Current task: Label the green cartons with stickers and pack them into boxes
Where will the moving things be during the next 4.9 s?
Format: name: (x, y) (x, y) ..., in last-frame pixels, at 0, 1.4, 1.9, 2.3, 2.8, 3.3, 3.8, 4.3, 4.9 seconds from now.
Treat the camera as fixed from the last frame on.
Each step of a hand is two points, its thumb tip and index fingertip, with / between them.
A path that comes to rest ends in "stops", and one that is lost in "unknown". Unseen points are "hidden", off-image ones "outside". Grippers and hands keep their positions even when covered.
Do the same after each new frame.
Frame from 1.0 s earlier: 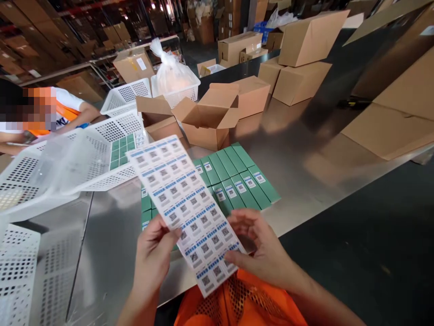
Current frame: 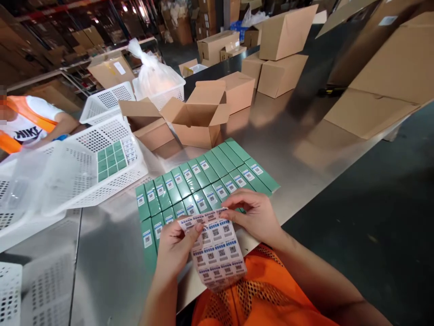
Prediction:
sheet of QR stickers: (214, 249) (205, 242) (204, 236) (205, 242) (207, 243) (207, 241) (205, 243) stops
QR sticker: hidden hidden hidden hidden (212, 166) (220, 155) stops
QR sticker: hidden hidden hidden hidden hidden hidden (204, 207) (228, 145) (228, 151)
left hand: (201, 223)/(202, 224) (197, 209)/(199, 216) (198, 207)/(201, 217) (197, 207)/(199, 215) (196, 206)/(198, 215) (198, 207)/(199, 217) (193, 206)/(195, 215) stops
right hand: (219, 214)/(221, 206) (206, 156)/(211, 152) (210, 161)/(212, 146) (210, 161)/(214, 148) (204, 170)/(209, 168) (218, 158)/(217, 143) (200, 196)/(201, 187) (221, 147)/(225, 136) (224, 155)/(224, 139)

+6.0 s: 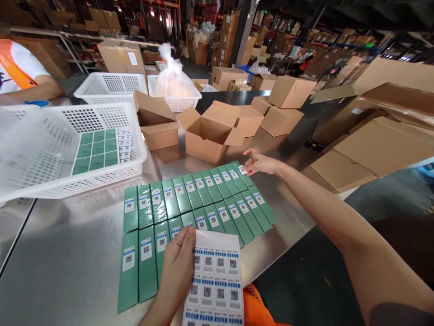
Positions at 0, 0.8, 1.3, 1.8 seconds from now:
sheet of QR stickers: (215, 281) (216, 311) (103, 222) (19, 156)
left hand: (198, 226)/(196, 246) (202, 237)/(198, 255) unknown

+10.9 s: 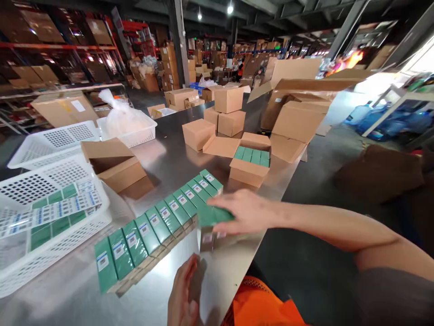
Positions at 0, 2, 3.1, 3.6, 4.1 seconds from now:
cardboard box with lid: (250, 165) (285, 185) (292, 184) (288, 184) (283, 189)
right hand: (214, 231)/(206, 202) (312, 186)/(291, 184) (310, 198)/(301, 193) (304, 209)/(288, 166) (282, 215)/(281, 180)

